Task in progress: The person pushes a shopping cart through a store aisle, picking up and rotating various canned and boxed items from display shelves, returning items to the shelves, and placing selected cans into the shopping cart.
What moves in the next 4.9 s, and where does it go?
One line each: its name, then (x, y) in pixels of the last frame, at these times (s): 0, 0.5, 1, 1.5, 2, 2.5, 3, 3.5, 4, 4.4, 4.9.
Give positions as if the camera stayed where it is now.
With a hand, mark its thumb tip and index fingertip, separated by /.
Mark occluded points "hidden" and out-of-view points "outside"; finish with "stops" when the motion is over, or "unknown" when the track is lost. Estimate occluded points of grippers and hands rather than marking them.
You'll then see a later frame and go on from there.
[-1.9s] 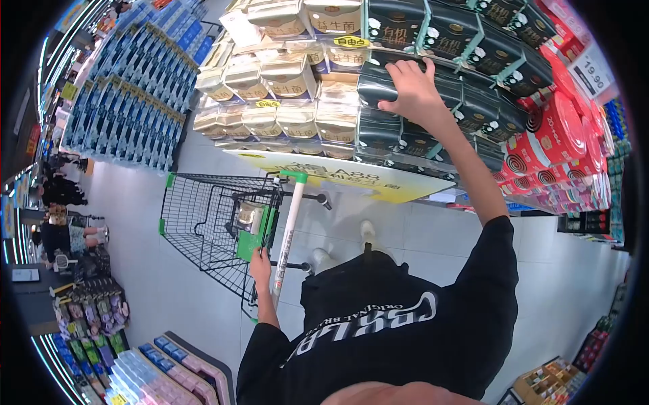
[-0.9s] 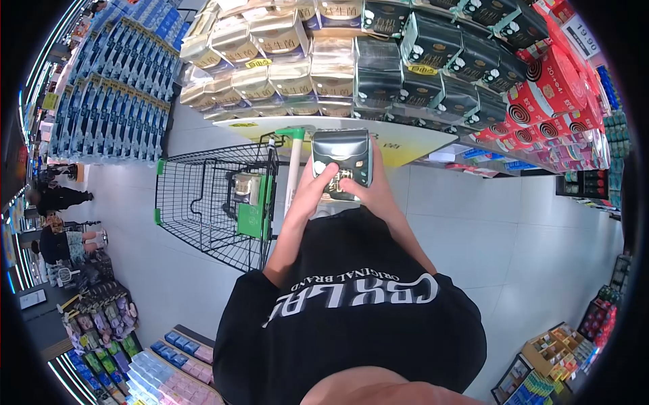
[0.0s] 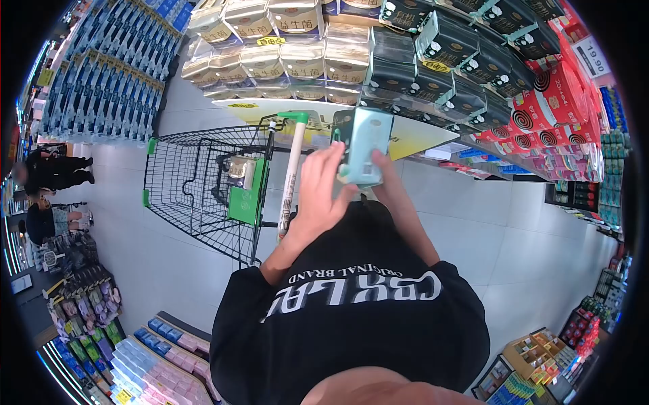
wire shopping cart with green trim: (215, 187) (215, 187) (215, 187) (215, 187) (228, 182) (262, 199) (268, 199) stops
dark green sanitary pad pack: (363, 145) (324, 149) (234, 176) (298, 182) stops
red mosquito coil tub: (561, 96) (561, 96) (561, 96) (561, 96) (561, 96) (561, 96) (561, 96) (562, 93) (576, 150) (566, 196) (559, 221)
left hand: (353, 182)/(338, 145) (314, 181)/(279, 160) (223, 180)/(230, 177) (245, 194)/(245, 188) (278, 202)/(267, 197) (326, 220)/(319, 216) (451, 140)/(447, 125) (571, 118)/(551, 69) unknown
right hand: (372, 150)/(366, 130) (326, 167)/(322, 148) (311, 202)/(305, 192) (337, 234)/(336, 223) (427, 240)/(424, 228) (497, 216)/(497, 206) (569, 148)/(578, 138) (563, 118)/(581, 122) (589, 183)/(591, 151) (572, 224)/(578, 189) (561, 256)/(575, 216)

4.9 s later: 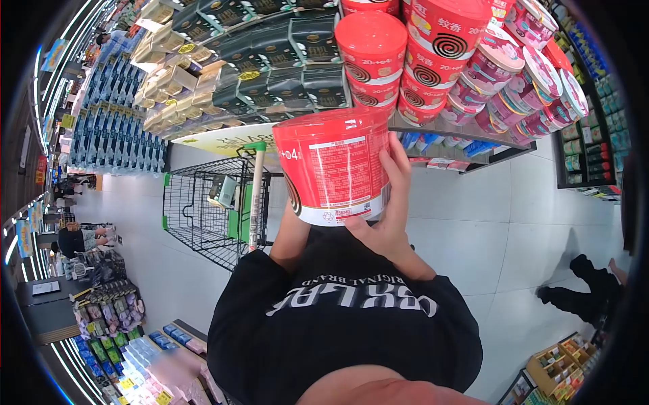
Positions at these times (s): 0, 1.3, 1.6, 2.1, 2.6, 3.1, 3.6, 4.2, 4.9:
red mosquito coil tub: (334, 165) (284, 189) (288, 189) (290, 193) (293, 196) (341, 178) (347, 181) (237, 229) (230, 226)
right hand: (342, 221)/(386, 147) (279, 236)/(317, 172) (284, 237)/(319, 172) unknown

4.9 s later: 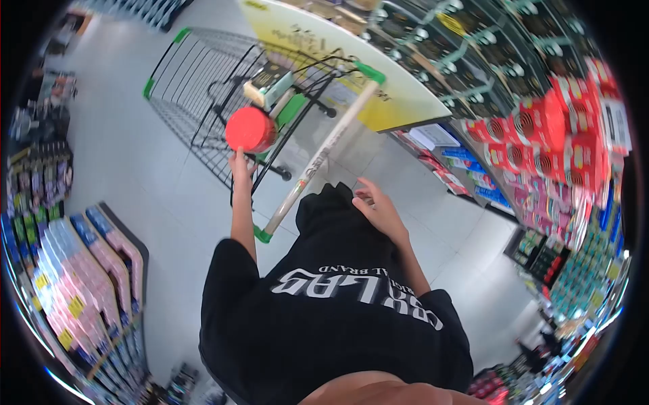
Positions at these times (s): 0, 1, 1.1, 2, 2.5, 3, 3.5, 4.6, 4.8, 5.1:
wire shopping cart with green trim: (238, 101) (306, 144) (321, 152) (348, 160) (354, 174) stops
red mosquito coil tub: (250, 131) (372, 206) stops
pink and white tub with yellow handle: hidden (571, 236) (571, 236) (578, 232) (576, 231) (573, 228) (558, 253) (549, 259) stops
left hand: (242, 147)/(243, 146) (348, 191)/(328, 196) (365, 203)/(347, 210) (392, 216)/(381, 213) (561, 252)/(570, 238) (569, 250)/(576, 226) (557, 238)/(557, 230) (562, 273)/(561, 256) (555, 273)/(560, 257) (552, 275)/(560, 259)
right hand: (356, 202)/(360, 180) (454, 285)/(458, 281) (461, 279)/(465, 273) (573, 239)/(583, 237) (570, 251)/(584, 244) (567, 253)/(580, 234) (563, 287)/(577, 274) (560, 266)/(551, 247) (557, 261)/(544, 246) (557, 262)/(544, 246)

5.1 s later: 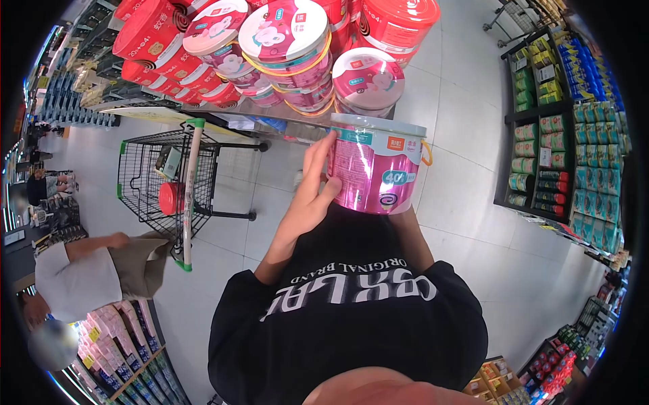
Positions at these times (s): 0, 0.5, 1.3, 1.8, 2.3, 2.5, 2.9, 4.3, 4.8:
wire shopping cart with green trim: (164, 182) (164, 182) (164, 182) (164, 182) (164, 182) (164, 182) (164, 182) (140, 182) (117, 180)
pink and white tub with yellow handle: (376, 164) (379, 173) (378, 176) (309, 197) (299, 202) (259, 190) (203, 186) (161, 193) (161, 193)
left hand: (339, 182)/(331, 134) (350, 181)/(324, 122) (344, 174)/(325, 125) (262, 180)/(291, 174) (228, 208)/(217, 185) (157, 214)/(155, 198) (132, 214)/(138, 205) (157, 225)/(162, 233) (132, 214)/(135, 221)
right hand: (411, 151)/(377, 141) (408, 162)/(375, 149) (409, 170)/(379, 148) (347, 210)/(343, 157) (270, 196)/(261, 200) (197, 199)/(204, 195) (136, 203)/(145, 191) (157, 193)/(164, 189) (129, 187)/(134, 184)

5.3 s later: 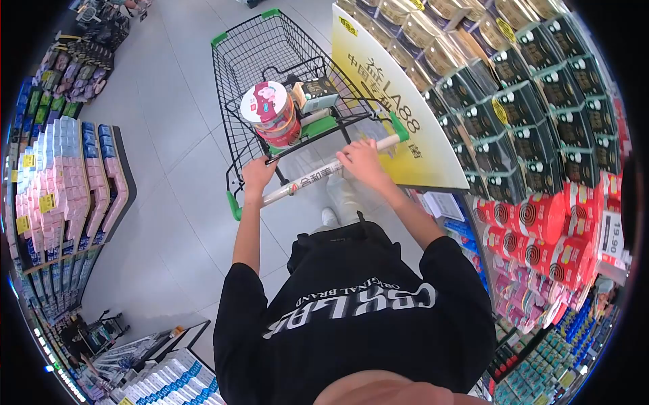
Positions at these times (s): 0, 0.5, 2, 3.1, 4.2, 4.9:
wire shopping cart with green trim: (284, 96) (274, 63) (287, 27) (287, 27) (282, 36) (301, 34)
dark green sanitary pad pack: (316, 95) (307, 70) (381, 75) (402, 96) (516, 60) (497, 69)
left hand: (278, 160)/(268, 163) (270, 125)/(261, 135) (374, 70)/(378, 69) (364, 119)/(388, 65) (313, 118)/(311, 102) (307, 101)/(305, 101)
right hand: (341, 155)/(346, 152) (316, 60)/(320, 72) (381, 85)/(410, 85) (411, 113)/(408, 99) (512, 67)/(530, 52) (324, 89)/(332, 89)

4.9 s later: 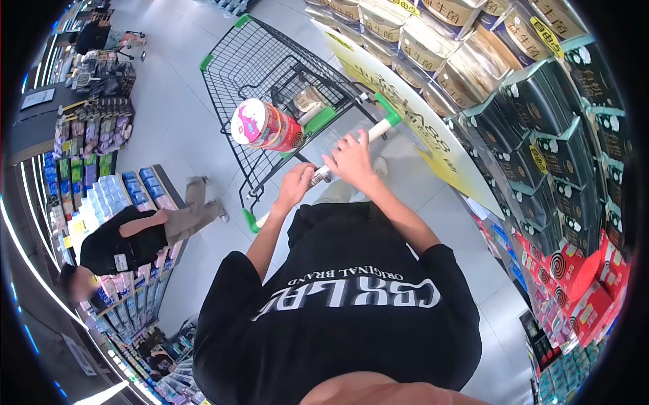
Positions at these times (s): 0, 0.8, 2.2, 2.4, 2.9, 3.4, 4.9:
wire shopping cart with green trim: (279, 101) (237, 85) (263, 169) (263, 169) (263, 169) (263, 169) (244, 109)
gold and purple sanitary pad pack: (308, 102) (308, 100) (411, 237) (406, 231) (401, 247) (382, 225) hidden
left hand: (314, 171)/(313, 168) (314, 113)/(297, 94) (394, 258)/(409, 217) (391, 254)/(398, 215) (379, 273)/(406, 271) (367, 237)/(371, 196) (229, 149)/(235, 143)
right hand: (327, 158)/(337, 151) (321, 161)/(332, 158) (407, 249)/(437, 224) (402, 249)/(436, 221) (434, 250)/(423, 219) (382, 250)/(409, 208) (269, 144)/(273, 121)

